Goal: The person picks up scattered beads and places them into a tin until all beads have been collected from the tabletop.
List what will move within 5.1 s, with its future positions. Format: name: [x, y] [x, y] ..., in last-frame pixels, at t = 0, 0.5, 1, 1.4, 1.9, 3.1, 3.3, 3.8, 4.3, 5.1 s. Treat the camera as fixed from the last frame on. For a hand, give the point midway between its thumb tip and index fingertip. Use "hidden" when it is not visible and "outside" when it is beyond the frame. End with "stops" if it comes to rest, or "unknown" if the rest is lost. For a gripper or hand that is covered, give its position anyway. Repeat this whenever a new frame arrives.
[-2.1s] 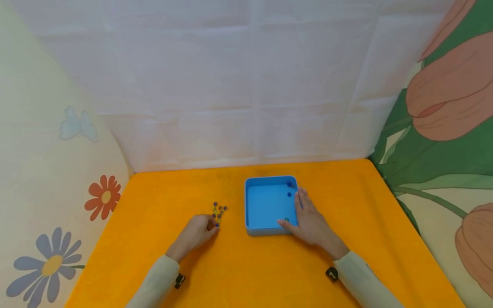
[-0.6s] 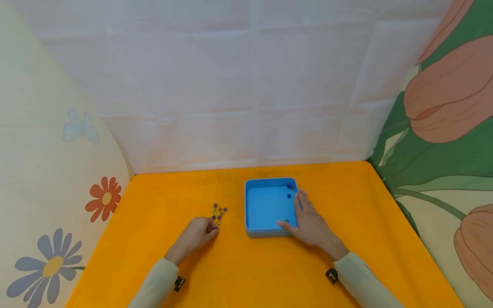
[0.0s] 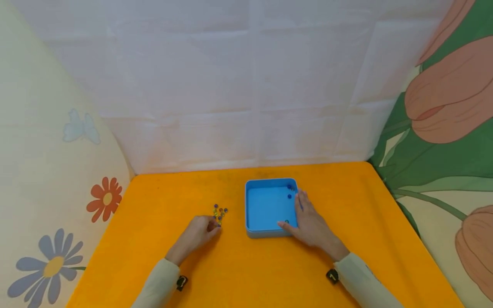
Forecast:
dark blue glass bead: [220, 226] [222, 222] [227, 220] [231, 216] [236, 213] [244, 203] [246, 201] [249, 197] [253, 194] [258, 190]
left hand: [211, 229] [214, 227] [220, 224] [224, 220] [229, 216] [237, 207] [238, 205] [242, 200] [245, 196] [250, 192]

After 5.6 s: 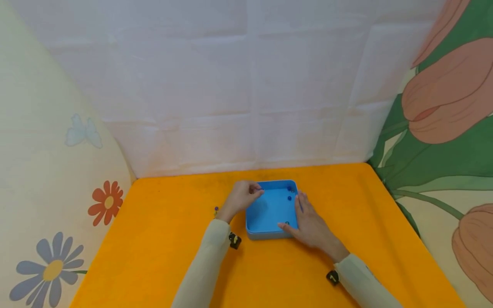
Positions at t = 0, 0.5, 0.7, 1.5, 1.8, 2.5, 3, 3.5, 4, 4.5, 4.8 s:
dark blue glass bead: [261, 189] [266, 184] [267, 182] [273, 182] [276, 182] [277, 182] [277, 182] [290, 192] stops
left hand: [255, 191] [259, 187] [260, 186] [268, 185] [269, 184] [270, 185] [271, 184] [269, 184] [265, 185] [248, 187] [227, 192]

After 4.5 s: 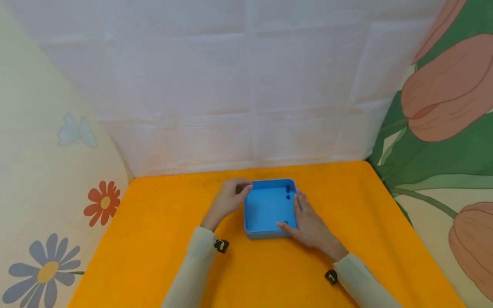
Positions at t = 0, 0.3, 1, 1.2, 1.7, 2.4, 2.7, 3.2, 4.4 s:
left hand: [245, 186] [225, 191] [203, 211] [202, 214] [203, 219] [204, 221] stops

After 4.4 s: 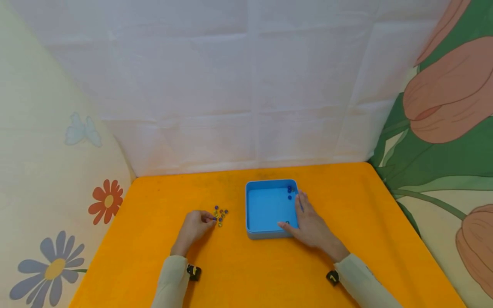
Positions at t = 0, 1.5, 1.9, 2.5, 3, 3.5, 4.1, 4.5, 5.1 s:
dark blue glass bead: [215, 218] [215, 214] [215, 213] [219, 209] [225, 205] [230, 200] [237, 194] [243, 192] [248, 190]
left hand: [207, 222] [206, 218] [208, 215] [212, 211] [218, 208] [224, 202] [231, 197] [237, 195] [242, 192]

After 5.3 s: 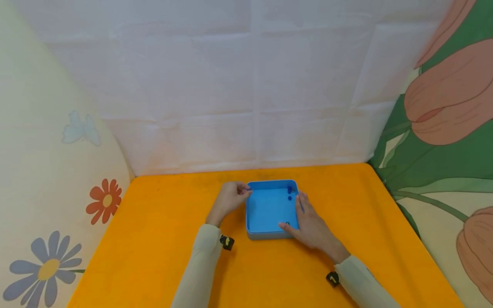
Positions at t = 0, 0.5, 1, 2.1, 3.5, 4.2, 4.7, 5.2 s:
dark blue glass bead: [250, 189] [254, 187] [262, 183] [271, 178] [289, 194] stops
left hand: [243, 192] [247, 190] [255, 185] [266, 183] [271, 184] [269, 182] [266, 182] [259, 186]

